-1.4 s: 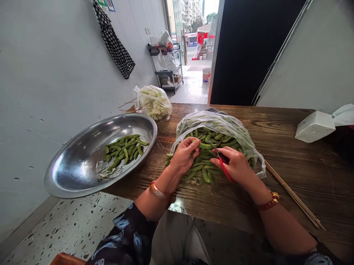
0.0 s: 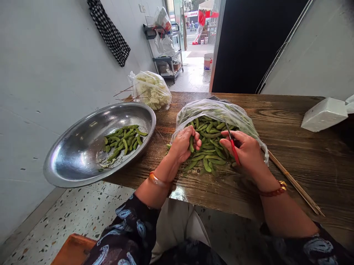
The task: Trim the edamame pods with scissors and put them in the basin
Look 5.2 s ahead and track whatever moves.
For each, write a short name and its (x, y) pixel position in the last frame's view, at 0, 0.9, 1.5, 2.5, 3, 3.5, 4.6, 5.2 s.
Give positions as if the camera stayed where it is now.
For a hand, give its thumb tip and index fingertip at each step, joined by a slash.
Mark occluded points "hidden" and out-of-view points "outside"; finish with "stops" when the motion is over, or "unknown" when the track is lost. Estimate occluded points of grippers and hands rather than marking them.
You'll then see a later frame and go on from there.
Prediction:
red-handled scissors: (233, 148) (229, 151) (221, 155) (223, 154) (223, 150) (225, 153) (224, 153) (219, 155)
handful of edamame pods: (192, 144) (200, 139) (202, 143) (199, 139) (201, 140) (191, 142) (199, 140) (200, 142)
left hand: (198, 126)/(196, 136) (209, 138)/(211, 142) (215, 144)/(215, 146) (202, 132)/(200, 132) (206, 134)/(204, 137) (194, 127)/(193, 133) (213, 139)/(207, 143) (215, 144)/(215, 144)
right hand: (220, 141)/(220, 136) (216, 145)/(216, 137) (209, 154)/(211, 145) (211, 151)/(213, 140) (212, 148)/(214, 141) (213, 146)/(215, 140) (212, 150)/(214, 140) (208, 155)/(209, 145)

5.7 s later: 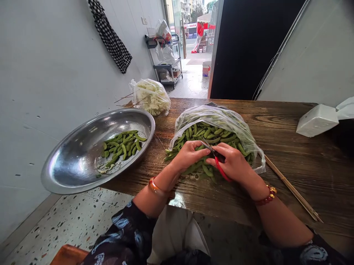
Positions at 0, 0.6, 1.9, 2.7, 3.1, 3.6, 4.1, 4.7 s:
red-handled scissors: (217, 161) (216, 162) (220, 157) (219, 163) (218, 161) (231, 152) (229, 154) (224, 158)
handful of edamame pods: (199, 149) (201, 150) (193, 148) (197, 148) (196, 151) (193, 153) (199, 156) (197, 145)
left hand: (213, 151)/(214, 150) (214, 154)/(212, 153) (202, 139)/(199, 140) (210, 144)/(205, 147) (206, 142)/(202, 145) (202, 138)/(199, 146) (203, 164)/(204, 163) (206, 143)/(204, 146)
right hand: (207, 160)/(208, 154) (207, 163)/(209, 157) (208, 156)/(209, 147) (208, 158)/(209, 153) (207, 160)/(208, 157) (218, 147)/(217, 143) (217, 147)/(217, 143) (211, 155)/(211, 146)

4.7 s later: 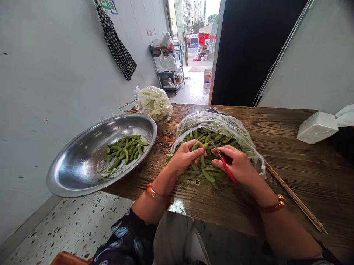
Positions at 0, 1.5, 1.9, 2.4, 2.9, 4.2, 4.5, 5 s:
handful of edamame pods: (198, 150) (194, 148) (196, 150) (196, 151) (189, 153) (194, 148) (196, 147) (205, 155)
left hand: (206, 149)/(204, 151) (197, 141)/(193, 141) (203, 145)/(199, 145) (203, 145)/(199, 145) (195, 138)/(190, 145) (208, 152)/(203, 151) (208, 151)/(203, 150) (217, 160)/(212, 160)
right hand: (212, 161)/(212, 151) (211, 159)/(211, 152) (208, 161)/(209, 153) (208, 161)/(209, 155) (216, 152)/(216, 149) (214, 156)/(214, 149) (214, 156)/(214, 149) (215, 156)/(216, 158)

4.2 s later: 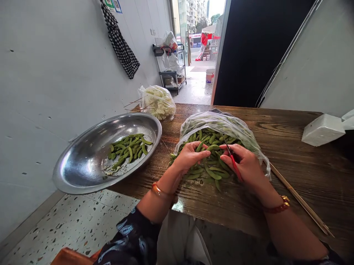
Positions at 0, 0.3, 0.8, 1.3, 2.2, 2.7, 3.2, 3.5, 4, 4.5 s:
red-handled scissors: (233, 162) (232, 162) (230, 165) (229, 163) (225, 167) (225, 167) (227, 163) (226, 165) (228, 162) (232, 160)
handful of edamame pods: (200, 148) (201, 147) (210, 155) (202, 150) (205, 150) (206, 152) (196, 149) (199, 150) (202, 152) (196, 152)
left hand: (214, 153)/(209, 152) (215, 152)/(208, 150) (223, 161)/(218, 161) (215, 149)/(212, 150) (215, 154)/(214, 156) (218, 155)/(216, 157) (205, 141)/(197, 144) (207, 143)/(201, 145) (211, 146)/(206, 148) (208, 148)/(204, 149)
right hand: (220, 156)/(220, 149) (220, 156)/(219, 149) (221, 156)/(222, 158) (217, 159)/(218, 150) (214, 163)/(215, 158) (214, 163)/(215, 159) (216, 159)/(217, 153) (214, 161)/(215, 154) (216, 159)/(217, 155) (220, 155)/(220, 152)

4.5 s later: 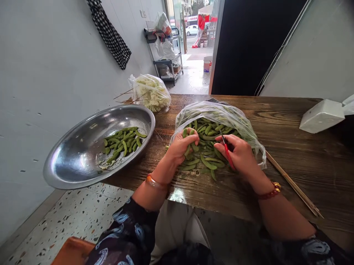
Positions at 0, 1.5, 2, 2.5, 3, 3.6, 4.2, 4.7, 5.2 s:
red-handled scissors: (227, 150) (223, 157) (221, 155) (220, 158) (224, 151) (225, 153) (221, 154) (231, 147) (232, 148)
handful of edamame pods: (190, 143) (196, 141) (198, 142) (197, 142) (192, 140) (196, 143) (194, 141) (186, 135) (124, 143)
left hand: (202, 139)/(198, 140) (210, 142)/(209, 144) (212, 145)/(211, 145) (211, 147)/(210, 148) (198, 132)/(192, 134) (202, 136)/(198, 137) (200, 134)/(195, 135) (202, 131)/(196, 133) (132, 136)/(129, 122)
right hand: (214, 145)/(215, 142) (209, 152)/(209, 145) (209, 153)/(210, 147) (209, 155)/(210, 151) (212, 147)/(212, 141) (211, 149)/(211, 143) (209, 151)/(209, 151) (220, 141)/(217, 141) (221, 143)/(218, 142)

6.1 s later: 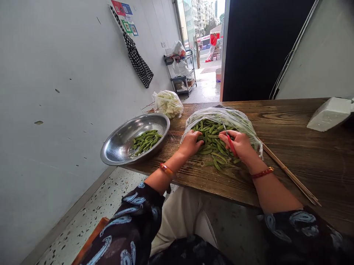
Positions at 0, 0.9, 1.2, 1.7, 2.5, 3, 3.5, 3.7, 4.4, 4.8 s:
red-handled scissors: (230, 142) (229, 141) (229, 140) (228, 141) (219, 147) (221, 148) (220, 147) (219, 145) (222, 144) (219, 146)
small edamame pod: hidden (202, 136) (212, 133) (210, 131) (208, 136) (209, 134) (206, 132) (209, 134) stops
left hand: (202, 142)/(203, 136) (205, 138)/(204, 137) (213, 134)/(211, 135) (206, 130)/(206, 131) (213, 139)/(213, 140) (210, 135)/(208, 137) (205, 131)/(203, 131) (208, 133)/(207, 134) (206, 132)/(207, 129) (208, 132)/(208, 133)
right hand: (219, 136)/(219, 137) (219, 135)/(219, 136) (218, 134)/(219, 135) (216, 137)/(218, 130) (209, 146)/(211, 143) (210, 144)/(212, 143) (210, 145)/(212, 139) (209, 143)/(212, 138) (211, 141)/(212, 138) (208, 144)/(211, 140)

